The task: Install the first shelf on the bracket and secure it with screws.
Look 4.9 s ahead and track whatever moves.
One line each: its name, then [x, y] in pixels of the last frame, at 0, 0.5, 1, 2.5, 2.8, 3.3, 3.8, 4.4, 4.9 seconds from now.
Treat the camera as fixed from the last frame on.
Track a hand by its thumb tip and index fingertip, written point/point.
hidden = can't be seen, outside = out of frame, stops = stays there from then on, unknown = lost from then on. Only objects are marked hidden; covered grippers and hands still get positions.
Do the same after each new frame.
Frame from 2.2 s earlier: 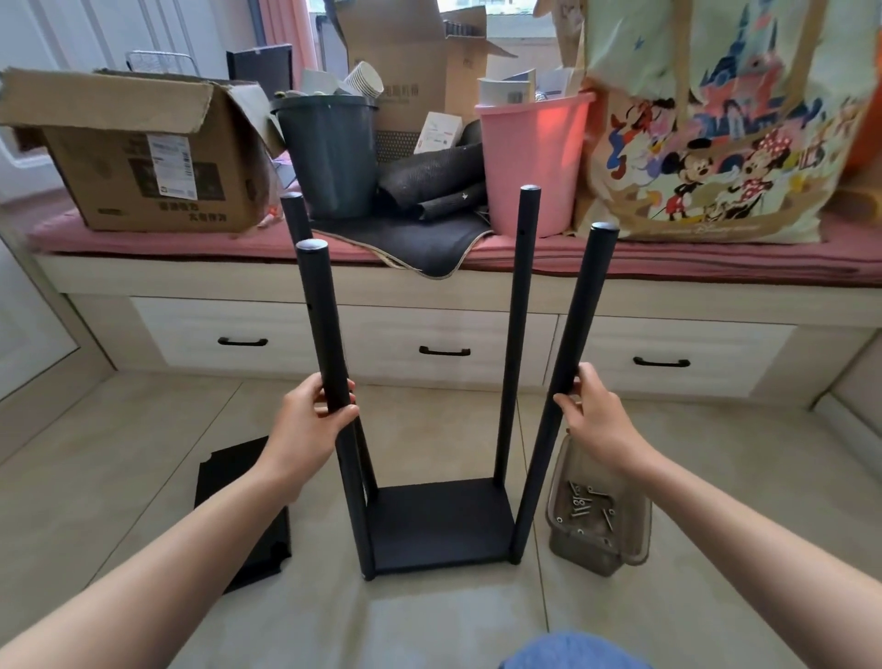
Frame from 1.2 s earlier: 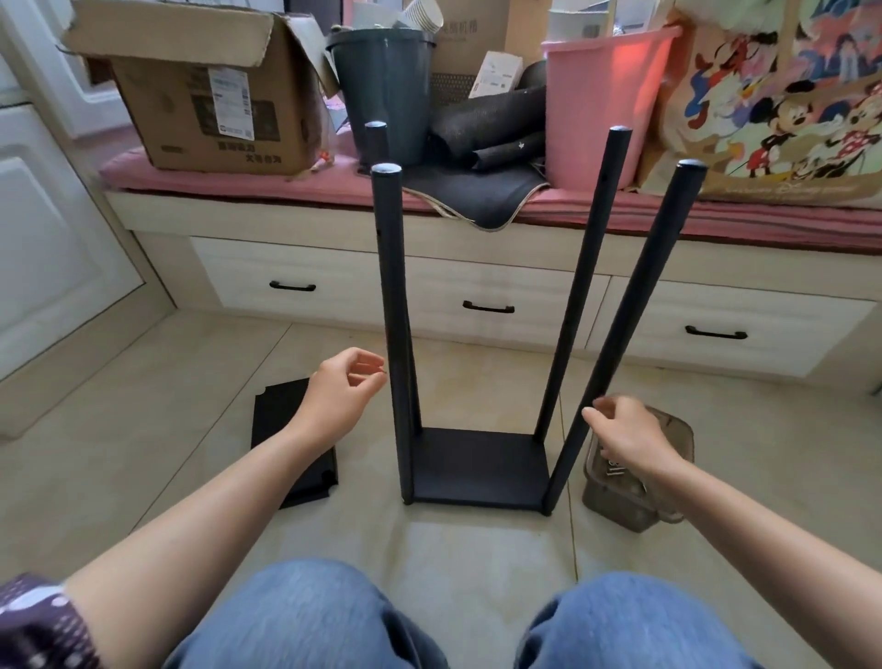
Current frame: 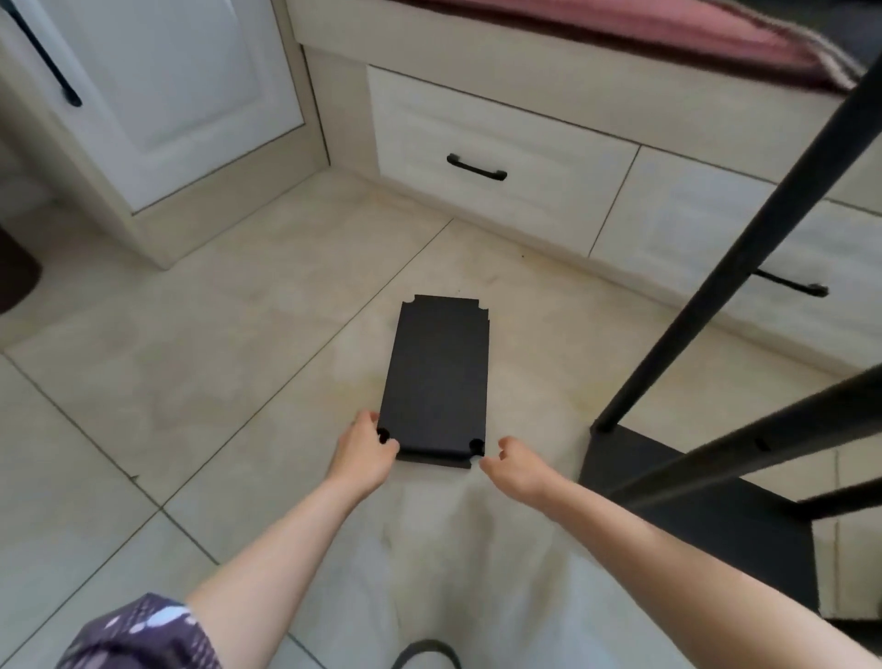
black notched shelf panel: [437, 375] [430, 375] [425, 404] hidden hidden hidden hidden hidden hidden
left hand: [389, 441]/[375, 419] [397, 417]/[372, 408] [389, 423]/[393, 427] unknown
right hand: [486, 455]/[498, 452] [473, 434]/[472, 449] [481, 435]/[484, 437] unknown

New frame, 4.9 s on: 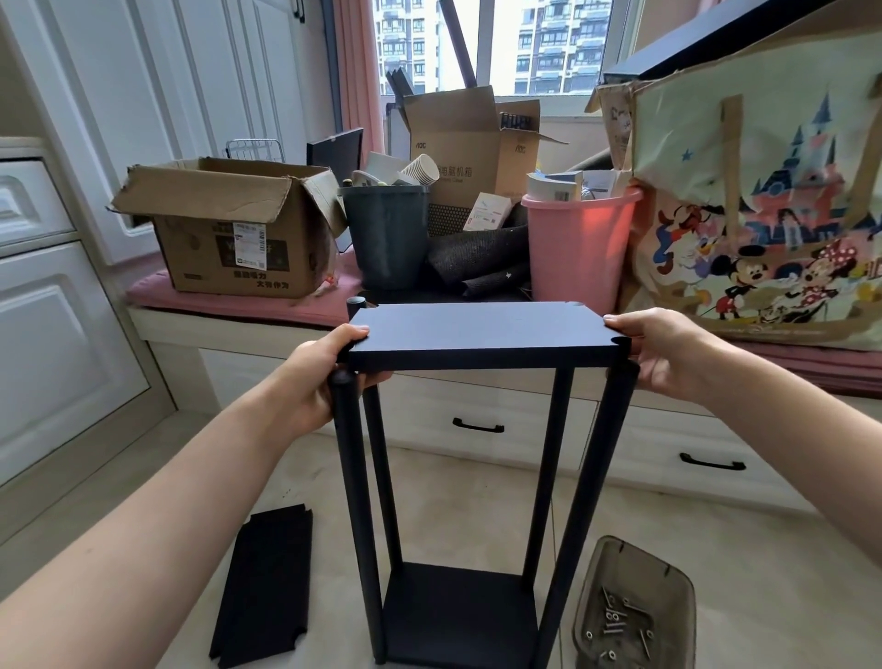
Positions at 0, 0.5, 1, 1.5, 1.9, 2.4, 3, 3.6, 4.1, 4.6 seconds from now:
black notched shelf panel: [482, 330] [481, 345] [478, 365] [475, 384] [479, 399] [475, 400] [472, 413] [471, 417] [471, 437] [470, 453]
left hand: [372, 328]/[376, 341] [369, 352]/[376, 365] [368, 375]/[376, 381] [368, 385]/[379, 394] [368, 409]/[380, 409] [348, 404]/[361, 423] [355, 414]/[359, 430] [353, 406]/[364, 428] [358, 428]/[375, 444] [357, 443]/[376, 454]
right hand: [602, 326]/[598, 330] [592, 337]/[585, 343] [594, 362]/[585, 369] [601, 390]/[594, 392] [599, 395]/[591, 400] [596, 397]/[593, 399] [589, 408]/[583, 416] [585, 417]/[590, 424] [579, 439]/[583, 442] [574, 453]/[574, 459]

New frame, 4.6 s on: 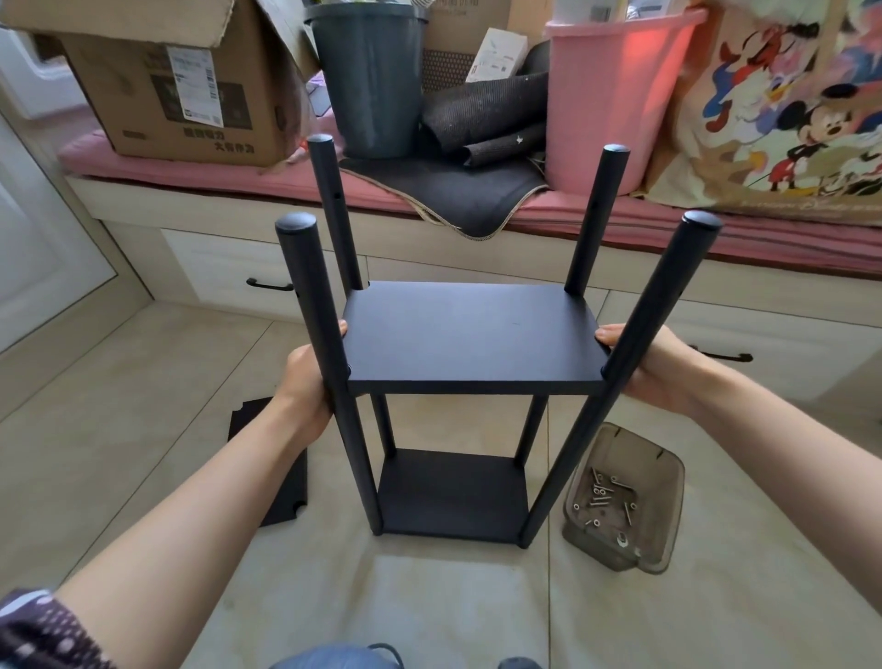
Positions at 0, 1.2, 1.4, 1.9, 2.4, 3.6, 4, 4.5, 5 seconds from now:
black four-post rack frame with base: [452, 494] [452, 494] [452, 494] [452, 494] [452, 494] [447, 522] [462, 554] stops
black notched shelf panel: [471, 334] [470, 375] [467, 384] [468, 391] [468, 394] [448, 395] stops
left hand: [339, 322]/[363, 335] [356, 367]/[366, 385] [359, 376]/[369, 392] [360, 384]/[373, 400] [362, 383]/[379, 394] [434, 450]/[411, 391] [502, 535]/[496, 439] [494, 513]/[491, 437] [500, 520]/[490, 436]
right hand: [591, 335]/[591, 342] [576, 378]/[568, 381] [568, 387]/[561, 388] [568, 395]/[562, 394] [568, 404]/[557, 401] [516, 457]/[505, 450] [491, 455]/[492, 444] [492, 459]/[495, 449] [517, 451]/[510, 440]

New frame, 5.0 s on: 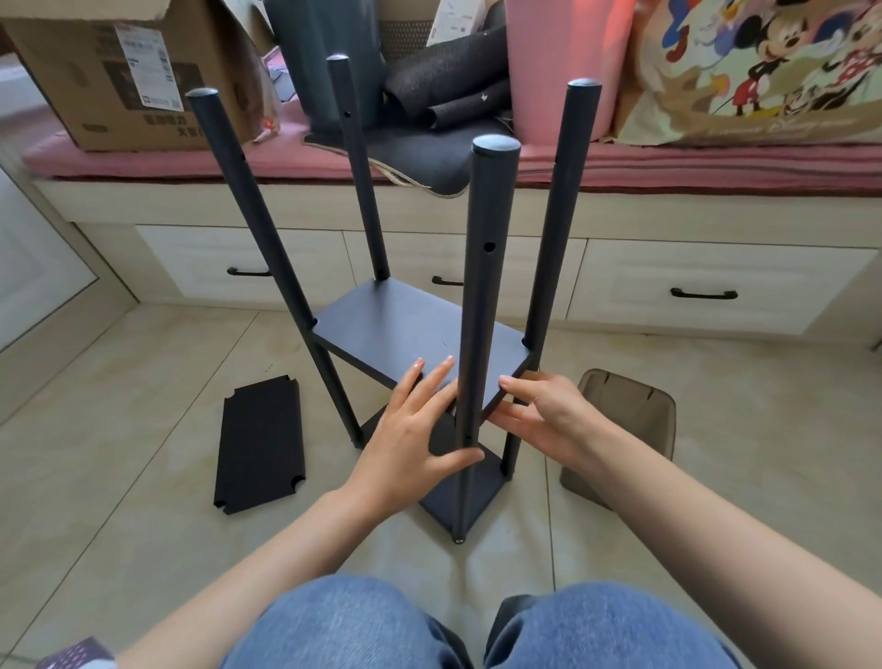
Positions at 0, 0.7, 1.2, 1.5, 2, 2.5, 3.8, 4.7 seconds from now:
black four-post rack frame with base: [455, 486] [439, 466] [449, 471] [455, 474] [458, 465] [462, 472] stops
black notched shelf panel: [416, 335] [417, 337] [419, 340] [421, 339] [426, 337] [430, 343] [441, 349] [427, 334]
translucent plastic hardware tub: [627, 421] [627, 421] [627, 421] [627, 421] [621, 430] [595, 491] [573, 525] [573, 525]
left hand: [482, 447]/[466, 368] [418, 362]/[420, 351] [435, 376]/[436, 352] [434, 377]/[438, 354] [439, 373]/[444, 358] [446, 380]/[457, 365] [449, 383]/[455, 373] [459, 372]/[464, 362]
right hand: [496, 382]/[490, 375] [483, 377]/[477, 362] [496, 371]/[489, 368] [572, 438]/[569, 437] [580, 481]/[582, 474] [573, 556]/[555, 561] [565, 518]/[552, 517] [527, 462]/[517, 444]

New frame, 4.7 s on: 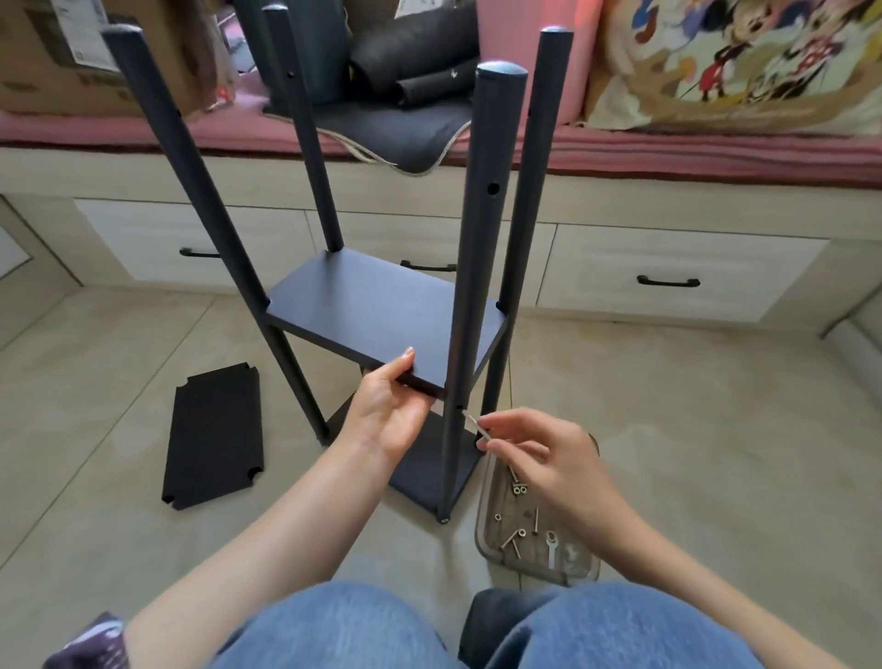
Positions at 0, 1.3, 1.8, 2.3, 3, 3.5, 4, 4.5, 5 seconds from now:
silver screw: [477, 425] [461, 414] [456, 411] stops
left hand: [420, 352]/[426, 344] [414, 352]/[411, 337] [412, 354]/[409, 338] [410, 354]/[407, 336] [435, 373]/[432, 360] [429, 377]/[425, 363] [431, 369]/[425, 356] [438, 380]/[425, 356] [462, 416]/[434, 367]
right hand: [488, 444]/[477, 426] [463, 434]/[461, 419] [457, 419]/[457, 409] [454, 420]/[455, 413] [454, 418]/[453, 412] [453, 417]/[453, 414] [453, 411]/[451, 408] [449, 408]/[456, 409] [463, 405]/[456, 402]

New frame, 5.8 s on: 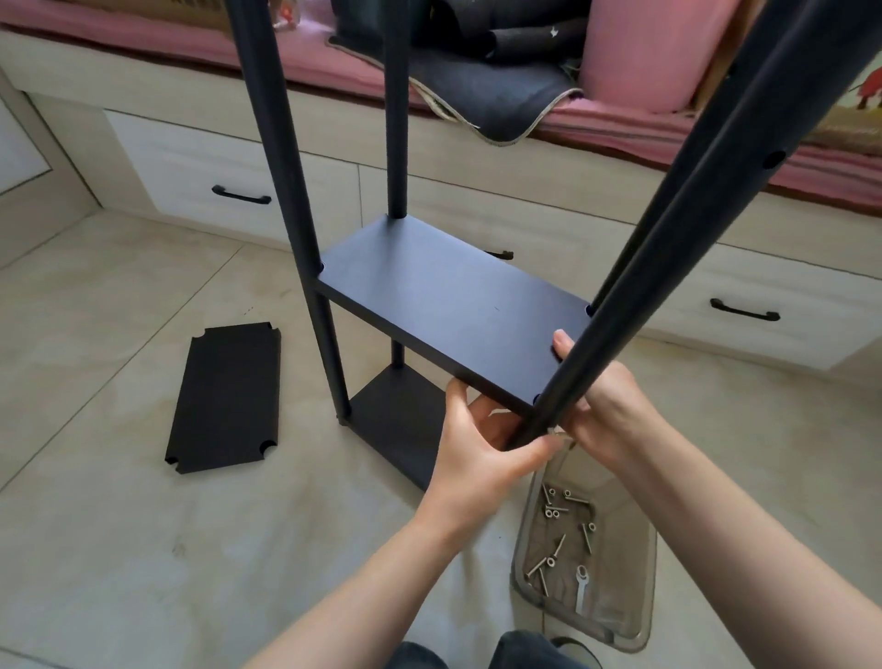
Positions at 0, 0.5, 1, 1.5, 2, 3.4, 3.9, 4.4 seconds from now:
black four-post rack frame with base: [407, 421] [401, 417] [402, 421] [375, 407] [477, 491] [513, 483] [520, 474] [524, 471]
black notched shelf panel: [448, 306] [447, 307] [442, 306] [445, 302] [455, 300] [480, 305] stops
translucent plastic hardware tub: [586, 542] [586, 542] [586, 542] [586, 542] [586, 542] [586, 542] [586, 542] [634, 538]
left hand: [555, 441]/[501, 374] [555, 427]/[508, 376] [548, 422]/[503, 368] [543, 425]/[483, 346] [531, 442]/[548, 364] [536, 431]/[547, 366] [539, 430]/[552, 365] [531, 428]/[540, 369]
right hand: [547, 344]/[540, 346] [550, 333]/[537, 330] [548, 341]/[531, 336] [535, 358]/[521, 355] [534, 369]/[520, 370] [559, 540]/[552, 536] [530, 533]/[531, 520] [588, 510]/[592, 509]

